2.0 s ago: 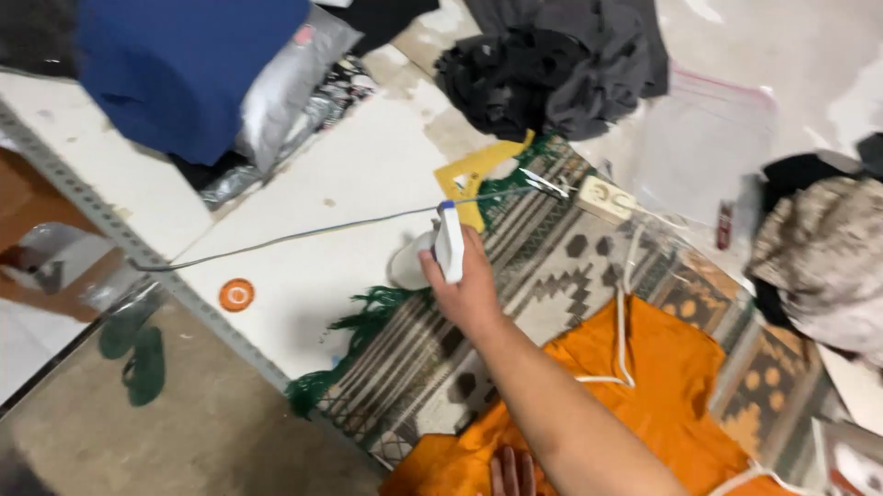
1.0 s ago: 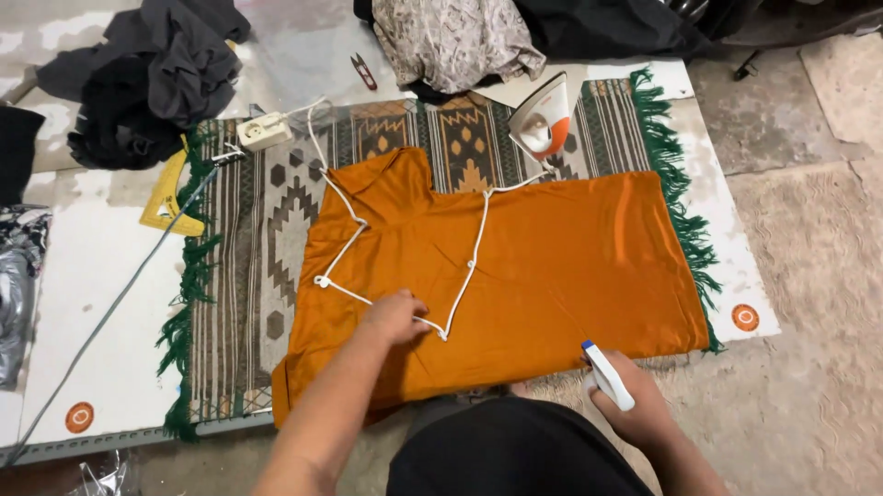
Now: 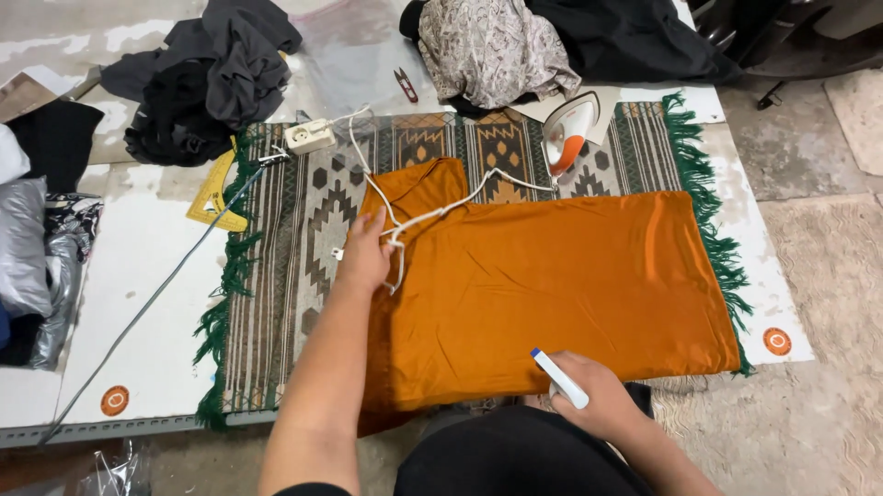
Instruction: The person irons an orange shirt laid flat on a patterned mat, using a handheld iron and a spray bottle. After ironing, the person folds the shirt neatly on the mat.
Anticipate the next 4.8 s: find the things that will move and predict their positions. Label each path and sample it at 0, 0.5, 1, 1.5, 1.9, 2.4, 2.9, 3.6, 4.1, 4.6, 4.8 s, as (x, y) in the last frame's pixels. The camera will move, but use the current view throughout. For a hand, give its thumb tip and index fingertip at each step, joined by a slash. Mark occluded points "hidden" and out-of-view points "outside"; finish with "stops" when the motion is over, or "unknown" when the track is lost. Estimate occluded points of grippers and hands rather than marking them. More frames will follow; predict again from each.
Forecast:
white spray bottle with blue nozzle: (561, 383) (541, 374) (630, 371) (668, 408) (672, 419) (545, 343) (394, 315) (292, 205) (265, 200) (244, 210) (244, 210)
white knotted iron cord: (395, 237) (391, 286) stops
left hand: (387, 246)/(381, 207) (374, 437)/(357, 413) (359, 462)/(338, 450) (452, 378)/(444, 366) (486, 388)/(484, 370) (407, 400)/(414, 387) (392, 336)/(368, 312) (306, 331)/(287, 315) (323, 335)/(298, 316) (337, 338)/(302, 316) (339, 331)/(305, 325)
right hand: (558, 395)/(539, 370) (528, 390)/(519, 383) (622, 360)/(608, 343) (673, 400)/(669, 384) (684, 429)/(674, 416) (535, 341)/(525, 328) (342, 347)/(352, 299) (249, 203)/(267, 191) (224, 196)/(235, 175) (516, 222)/(529, 212) (570, 171)/(606, 171)

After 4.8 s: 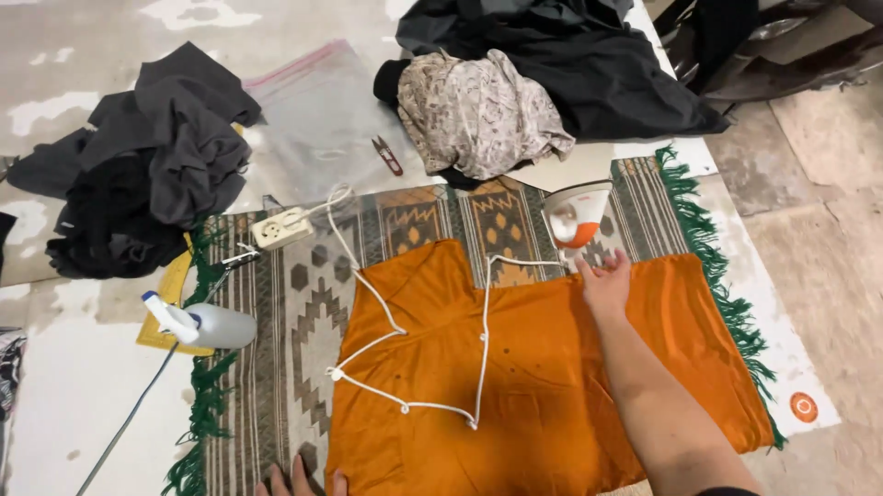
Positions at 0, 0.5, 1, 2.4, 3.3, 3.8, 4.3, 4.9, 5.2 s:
white and orange iron: (577, 216) (624, 186) (623, 404) (703, 405) (674, 360) (658, 389) (734, 362) (677, 330) (670, 338)
white knotted iron cord: (406, 406) (397, 411) (396, 468) (416, 452) stops
left hand: (338, 463)/(296, 459) (487, 406)/(481, 392) outside/(464, 463) (516, 480)/(451, 402) (517, 445)/(447, 378) (507, 455)/(444, 380) (506, 455)/(442, 379) (497, 456)/(436, 380) (500, 459)/(438, 380)
right hand: (580, 259)/(615, 252) (637, 201)/(639, 198) (617, 403)/(637, 394) (698, 393)/(711, 403) (666, 344)/(676, 352) (640, 399)/(644, 381) (738, 335)/(749, 354) (671, 315)/(682, 325) (653, 332)/(667, 334)

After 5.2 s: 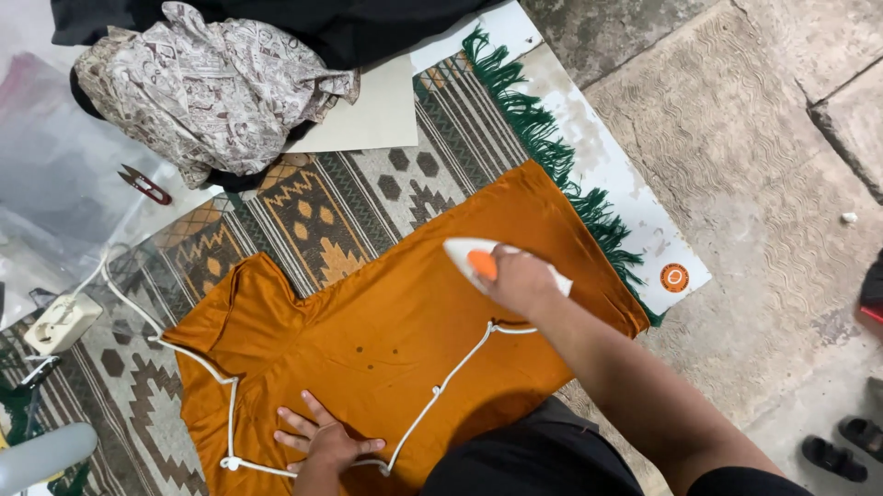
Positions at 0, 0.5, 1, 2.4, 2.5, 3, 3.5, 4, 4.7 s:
white and orange iron: (499, 271) (529, 216) (508, 322) (560, 307) (532, 335) (564, 277) (419, 354) (401, 383) (389, 409)
left hand: (384, 444)/(299, 395) (383, 443)/(300, 395) (384, 443)/(299, 396) (380, 439)/(294, 393) (380, 440)/(294, 396) (380, 443)/(298, 393) outside/(326, 461) outside/(288, 466) outside/(275, 473)
right hand: (476, 274)/(500, 265) (517, 190)/(543, 190) (485, 326)/(508, 314) (534, 310)/(558, 301) (508, 342)/(531, 325) (549, 266)/(574, 267) (399, 370)/(414, 329) (379, 402)/(405, 374) (368, 438)/(391, 403)

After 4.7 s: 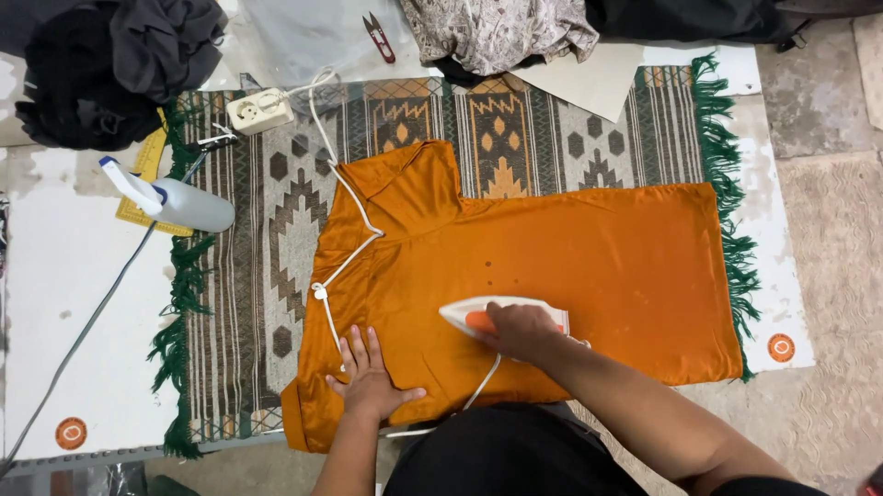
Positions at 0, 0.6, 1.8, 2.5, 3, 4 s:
white and orange iron: (499, 321) (460, 330) (607, 317) (582, 371) (692, 376) (621, 385)
left hand: (426, 394)/(367, 327) (425, 393)/(368, 328) (420, 404)/(365, 326) stops
right hand: (474, 335)/(499, 319) (437, 349)/(459, 326) (614, 290)/(633, 304) (581, 354)/(591, 364) (685, 396)/(717, 383) (613, 406)/(628, 389)

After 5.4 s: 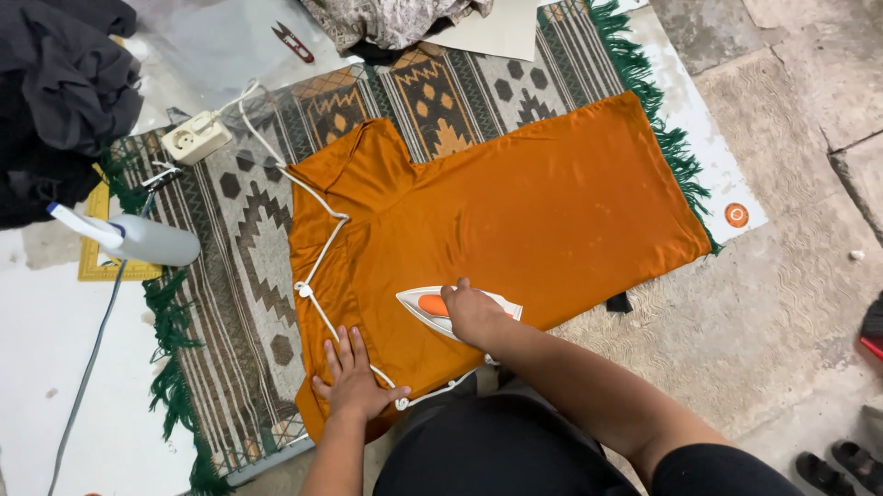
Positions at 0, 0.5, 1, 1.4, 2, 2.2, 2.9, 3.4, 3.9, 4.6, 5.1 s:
white and orange iron: (453, 310) (589, 231) (564, 251) (712, 231) (723, 214) (715, 210) (601, 212) (400, 297) (397, 281) (398, 259) (380, 312)
white knotted iron cord: (342, 347) (342, 347) (342, 347) (342, 347) (342, 347) (342, 347) (381, 349) (317, 387) (323, 378) (299, 368) (294, 395)
left hand: (410, 393)/(353, 329) (411, 392)/(350, 330) (480, 287)/(455, 257) (598, 266)/(590, 231) (598, 266)/(602, 239) (576, 245)/(559, 212) (397, 260)/(362, 249) (300, 325)/(271, 310) (293, 327)/(265, 306) (332, 370)/(307, 329) (312, 422)/(291, 394)
right hand: (471, 314)/(455, 305) (584, 228)/(615, 210) (567, 240)/(586, 234) (717, 227)/(734, 233) (733, 205)/(741, 211) (718, 204)/(726, 205) (589, 231)/(593, 211) (394, 324)/(396, 304) (386, 304)/(398, 278) (382, 259)/(404, 239) (371, 319)/(387, 295)

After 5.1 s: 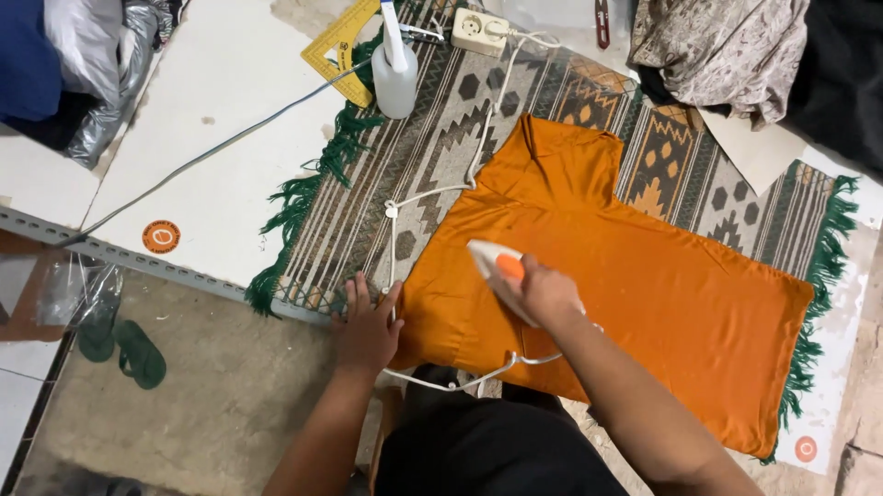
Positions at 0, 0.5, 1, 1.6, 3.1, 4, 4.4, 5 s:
white and orange iron: (513, 280) (523, 356) (566, 374) (542, 325) (478, 288) (489, 240) (498, 239) (483, 287)
left hand: (401, 318)/(398, 282) (401, 318)/(399, 281) (399, 314)/(396, 280) (424, 328)/(425, 310) (404, 294)/(392, 293) (410, 324)/(397, 295) (402, 323)/(396, 295) (410, 327)/(394, 296)
right hand: (504, 280)/(526, 271) (506, 375)/(524, 356) (546, 385)/(566, 370) (521, 341)/(542, 324) (457, 303)/(482, 289) (474, 241)/(501, 234) (491, 241)/(514, 232) (488, 296)/(490, 279)

